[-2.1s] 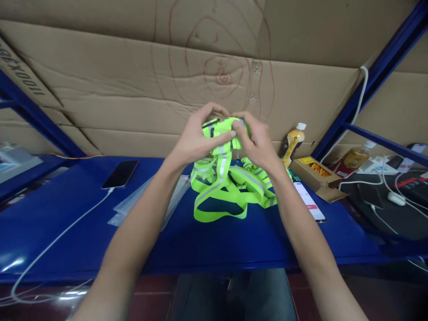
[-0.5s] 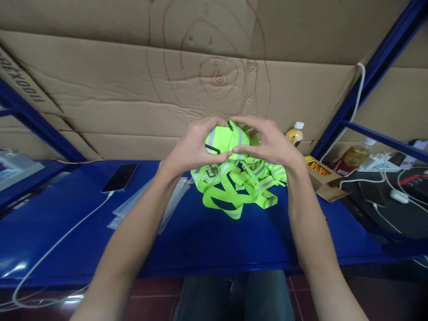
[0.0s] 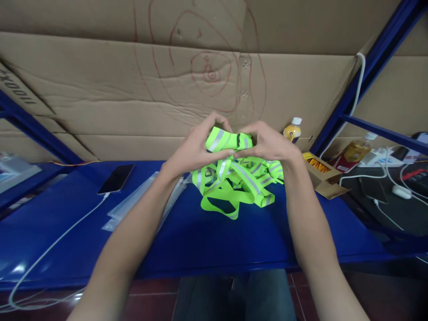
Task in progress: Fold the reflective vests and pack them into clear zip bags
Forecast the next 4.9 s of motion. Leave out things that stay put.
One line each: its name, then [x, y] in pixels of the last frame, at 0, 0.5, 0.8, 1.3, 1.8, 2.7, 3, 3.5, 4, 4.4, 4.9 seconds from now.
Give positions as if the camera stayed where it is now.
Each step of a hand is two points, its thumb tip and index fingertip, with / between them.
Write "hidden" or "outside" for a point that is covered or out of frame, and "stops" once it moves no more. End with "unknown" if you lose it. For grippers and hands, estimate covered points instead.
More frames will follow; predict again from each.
neon green reflective strap vest: [227, 155] [215, 149] [217, 144] [220, 151] [211, 148] [221, 142] [217, 153] [230, 188] [225, 192] [224, 190] [227, 189]
left hand: [236, 154]/[228, 132] [219, 133]/[212, 128] [220, 151]/[214, 131] [220, 144]/[218, 142] unknown
right hand: [230, 156]/[243, 150] [219, 148]/[208, 128] [219, 151]/[218, 127] [229, 148]/[230, 150] [221, 155]/[209, 132] [229, 145]/[227, 142] [222, 166]/[215, 142] [233, 206]/[232, 186] [233, 197]/[226, 191] [240, 195]/[224, 178] [218, 210]/[221, 176]

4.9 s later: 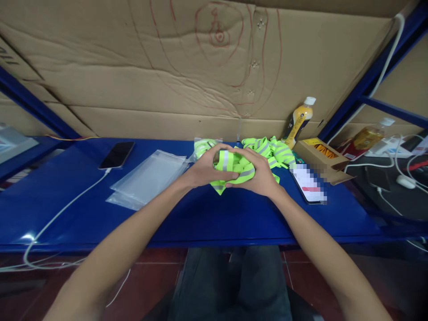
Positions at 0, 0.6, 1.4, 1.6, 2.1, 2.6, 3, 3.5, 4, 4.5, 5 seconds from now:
neon green reflective strap vest: [233, 168] [235, 164] [238, 170] [238, 169] [235, 169] [227, 158] [228, 171] [233, 175] [233, 152] [228, 164] [224, 164]
left hand: [239, 176]/[235, 156] [237, 178]/[235, 161] [241, 179]/[236, 157] [239, 163]/[232, 160] [229, 157]/[223, 164] [221, 149]/[218, 147] [228, 158]/[230, 149] [230, 169]/[230, 167] [229, 141]/[229, 146] [229, 153]/[224, 153] [222, 152]/[220, 154]
right hand: [223, 188]/[227, 154] [231, 165]/[235, 154] [231, 154]/[233, 155] [239, 152]/[241, 160] [242, 153]/[241, 137] [223, 178]/[223, 147] [222, 191]/[224, 151] [225, 193]/[226, 176] [242, 163]/[237, 152] [224, 172]/[230, 153] [228, 162]/[225, 162]

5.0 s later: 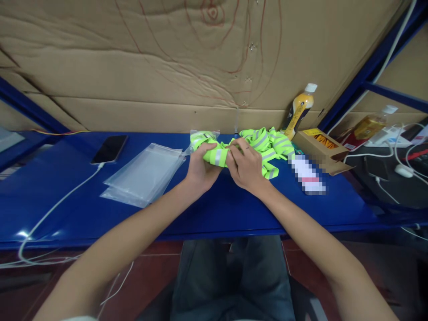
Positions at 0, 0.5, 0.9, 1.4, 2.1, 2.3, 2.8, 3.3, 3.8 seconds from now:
neon green reflective strap vest: [221, 156] [197, 152] [213, 163] [208, 162] [218, 159] [219, 159] [226, 155] [226, 166] [229, 169]
left hand: [218, 143]/[216, 146] [176, 116]/[181, 137] [201, 129]/[204, 149] [193, 126]/[214, 146] [208, 141]/[214, 137] [209, 141]/[220, 138] [228, 160]/[229, 131] [220, 146]/[217, 160] [220, 146]/[227, 153]
right hand: [225, 154]/[222, 155] [222, 162]/[229, 135] [207, 166]/[232, 133] [193, 180]/[196, 147] [214, 163]/[211, 144] [214, 164]/[215, 138] [224, 149]/[224, 151] [218, 146]/[218, 154] [215, 163]/[219, 163]

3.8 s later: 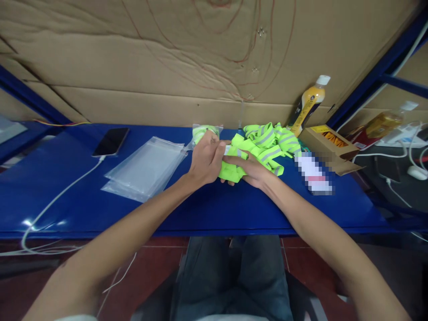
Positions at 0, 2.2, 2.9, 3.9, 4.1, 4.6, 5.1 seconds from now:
neon green reflective strap vest: [232, 165] [240, 144] [241, 143] [250, 137] [250, 137] [254, 136] [256, 135]
clear zip bag: [145, 165] [196, 157] [195, 159] [202, 189] [202, 189] [225, 157] [226, 151]
left hand: [223, 141]/[230, 148] [203, 124]/[189, 137] [218, 129]/[203, 139] [213, 131]/[206, 127] [232, 157]/[211, 159] [221, 155]/[225, 155] [224, 137]/[212, 147]
right hand: [218, 159]/[222, 159] [241, 139]/[236, 140] [243, 138]/[238, 140] [251, 131]/[247, 131] [250, 130]/[249, 131] [255, 128]/[252, 128] [257, 126]/[255, 126]

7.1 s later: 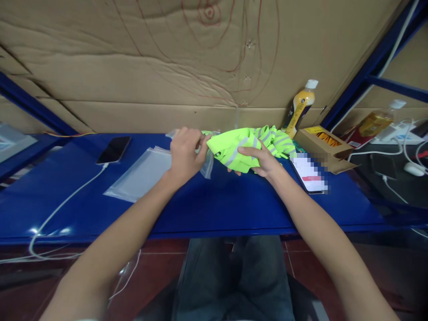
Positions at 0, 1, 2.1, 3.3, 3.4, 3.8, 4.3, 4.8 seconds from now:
neon green reflective strap vest: [235, 150] [246, 142] [247, 141] [234, 154] [232, 153] [236, 147] [235, 148] [233, 149]
clear zip bag: [205, 162] [211, 163] [212, 132] [206, 130] [208, 126] [199, 129] [199, 130] [204, 126]
left hand: [209, 138]/[201, 148] [209, 151]/[198, 154] [208, 148]/[210, 145] [206, 152]/[204, 153] [206, 153]/[201, 155] [206, 149]/[203, 142] [208, 149]/[210, 141] [217, 151]/[219, 139]
right hand: [237, 150]/[231, 145] [245, 135]/[242, 134] [248, 133]/[245, 133] [233, 155]/[229, 150] [230, 155]/[228, 150] [229, 146]/[233, 143] [227, 146]/[230, 142] [226, 147]/[229, 141]

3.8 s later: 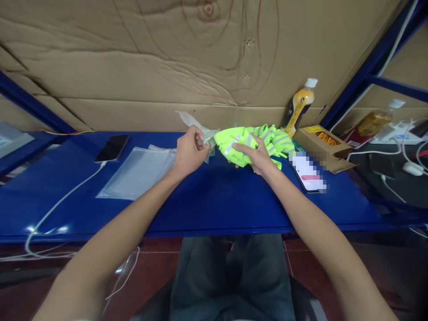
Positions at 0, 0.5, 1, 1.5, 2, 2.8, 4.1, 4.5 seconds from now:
neon green reflective strap vest: [235, 146] [234, 147] [232, 148] [222, 157] [222, 158] [222, 159] [220, 152] [221, 154]
clear zip bag: [197, 128] [197, 128] [202, 124] [204, 149] [181, 148] [178, 155] [206, 153] [215, 155]
left hand: [205, 148]/[202, 141] [207, 147]/[209, 139] [216, 150]/[218, 138] [211, 161]/[218, 139] [220, 166]/[225, 153] [222, 168]/[223, 150] [228, 168]/[216, 153] [226, 177]/[221, 145]
right hand: [228, 144]/[232, 142] [226, 145]/[229, 141] [225, 146]/[228, 140] [226, 167]/[213, 147] [224, 165]/[222, 148] [223, 164]/[225, 152] [222, 159]/[218, 151] [221, 151]/[223, 149]

